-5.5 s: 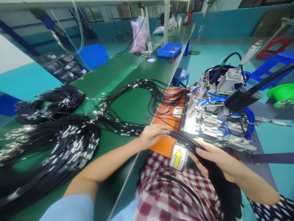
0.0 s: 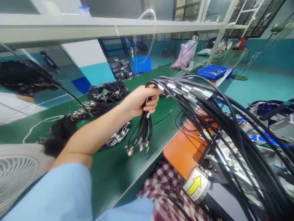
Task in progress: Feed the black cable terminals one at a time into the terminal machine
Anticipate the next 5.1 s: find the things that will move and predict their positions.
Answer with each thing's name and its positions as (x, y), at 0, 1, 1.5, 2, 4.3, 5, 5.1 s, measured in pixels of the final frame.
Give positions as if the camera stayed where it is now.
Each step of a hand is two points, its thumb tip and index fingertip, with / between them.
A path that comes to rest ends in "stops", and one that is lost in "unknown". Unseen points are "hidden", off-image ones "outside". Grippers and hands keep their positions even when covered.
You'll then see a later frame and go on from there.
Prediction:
bundle of black cables: (188, 92) (187, 131) (187, 143) (175, 114) (182, 132) (185, 137) (185, 137)
left hand: (162, 88)/(150, 95) (135, 94)/(135, 94) (171, 135)/(172, 131) (150, 97)/(149, 99) (179, 150)/(178, 152) (176, 155)/(171, 155) (177, 156)/(172, 156)

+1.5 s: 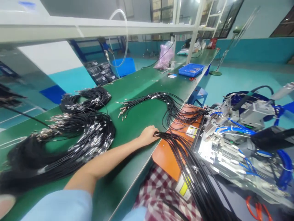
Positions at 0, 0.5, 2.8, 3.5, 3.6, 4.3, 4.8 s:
bundle of black cables: (175, 142) (161, 115) (168, 133) (170, 139) stops
single black cable: hidden hidden hidden (174, 168) (175, 166) (175, 158) (174, 157)
left hand: (159, 137)/(159, 133) (133, 101)/(131, 103) (167, 152)/(167, 154) (165, 157)/(160, 158) (166, 158)/(161, 159) (205, 187)/(205, 191) (201, 177)/(202, 184)

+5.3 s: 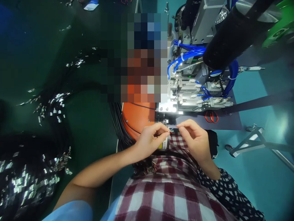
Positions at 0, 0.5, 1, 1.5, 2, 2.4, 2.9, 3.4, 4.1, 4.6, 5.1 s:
left hand: (170, 133)/(168, 135) (171, 132)/(169, 130) (167, 125)/(163, 128) (171, 131)/(170, 131) (170, 133)/(168, 134) (170, 132)/(168, 132) (169, 132)/(169, 132) (169, 132)/(169, 132) (171, 136)/(169, 137) (169, 132)/(165, 134) (167, 129)/(164, 131)
right hand: (180, 127)/(177, 128) (169, 131)/(170, 134) (166, 132)/(167, 136) (171, 132)/(171, 135) (172, 131)/(172, 132) (173, 134)/(172, 133) (173, 133)/(174, 134) (171, 134)/(171, 135) (170, 131)/(173, 134) (165, 136)/(168, 139) (163, 133)/(166, 137)

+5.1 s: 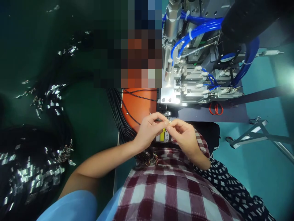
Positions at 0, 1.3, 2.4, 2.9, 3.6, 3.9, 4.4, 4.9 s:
left hand: (170, 122)/(166, 124) (172, 121)/(167, 123) (171, 120)/(166, 123) (172, 120)/(167, 123) (175, 126)/(172, 123) (174, 123)/(169, 123) (163, 117)/(164, 117) (158, 115)/(167, 113)
right hand: (165, 126)/(168, 130) (170, 121)/(171, 123) (169, 121)/(171, 123) (170, 121)/(171, 122) (171, 123)/(172, 127) (173, 123)/(174, 127) (174, 114)/(176, 118) (172, 113)/(173, 116)

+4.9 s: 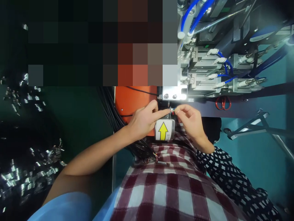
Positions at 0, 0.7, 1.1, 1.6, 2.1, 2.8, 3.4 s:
left hand: (158, 113)/(169, 110) (161, 114)/(168, 109) (163, 113)/(168, 109) (163, 113)/(168, 109) (163, 113)/(169, 109) (161, 113)/(164, 111) (161, 113)/(163, 112)

